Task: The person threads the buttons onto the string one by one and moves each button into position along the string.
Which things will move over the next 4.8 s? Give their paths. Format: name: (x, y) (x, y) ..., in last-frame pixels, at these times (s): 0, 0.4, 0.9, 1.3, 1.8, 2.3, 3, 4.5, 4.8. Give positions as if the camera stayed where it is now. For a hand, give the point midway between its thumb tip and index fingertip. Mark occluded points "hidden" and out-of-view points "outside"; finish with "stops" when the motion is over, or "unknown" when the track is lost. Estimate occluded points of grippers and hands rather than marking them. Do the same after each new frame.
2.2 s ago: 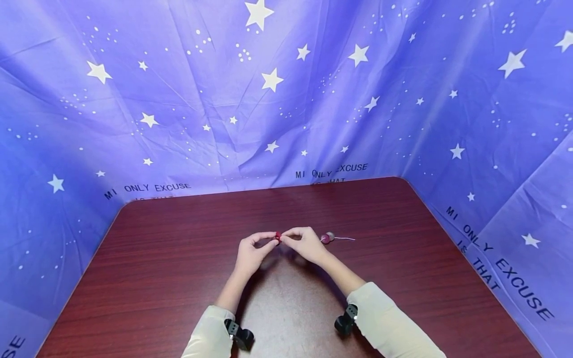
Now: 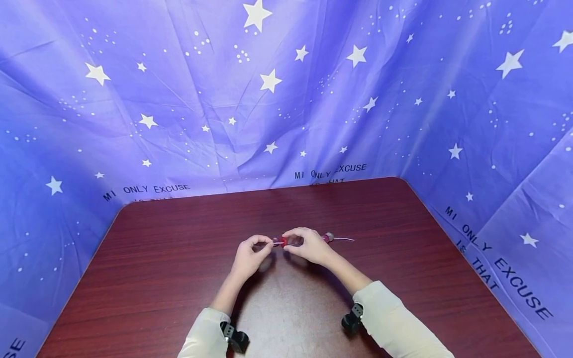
red button: (285, 242) (290, 242) (296, 240) (300, 240) (303, 239) (304, 241) (302, 242) (300, 246) (299, 247)
lilac string with threaded buttons: (326, 239) (329, 238) (336, 238) (337, 239) (292, 242) stops
right hand: (287, 244) (293, 244) (299, 243) (302, 242) (306, 242) (306, 243) (305, 245) (304, 245) (300, 242)

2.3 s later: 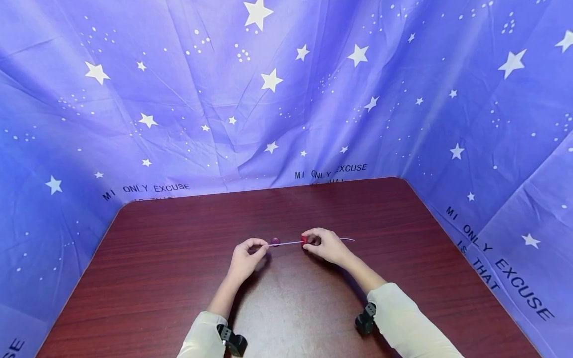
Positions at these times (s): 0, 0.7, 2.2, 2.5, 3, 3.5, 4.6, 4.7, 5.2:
lilac string with threaded buttons: (294, 243) (293, 244) (292, 246) (292, 246) (327, 239) stops
right hand: (307, 243) (305, 245) (305, 245) (301, 242) (288, 245) (282, 248) (285, 250) (285, 249) (287, 246)

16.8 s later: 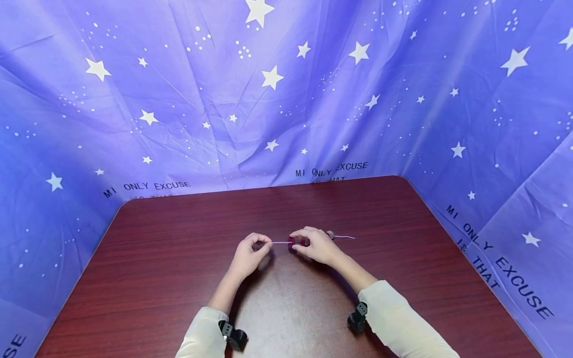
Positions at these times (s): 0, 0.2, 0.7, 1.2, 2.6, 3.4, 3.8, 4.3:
red button: hidden hidden hidden hidden (302, 244) (286, 242) (281, 240) (280, 241)
dark purple button: (291, 243) (292, 242) (294, 242) (296, 244) (295, 245) (279, 242) (273, 241) (274, 241)
lilac string with threaded buttons: (329, 236) (330, 235) (331, 235) (331, 235) (313, 241) (296, 240) (291, 239) (291, 239)
left hand: (275, 245) (275, 246) (274, 247) (274, 247) (270, 246) (250, 244) (245, 246) (246, 251)
right hand: (295, 243) (296, 244) (299, 244) (300, 245) (341, 237) (330, 236) (326, 237) (324, 236)

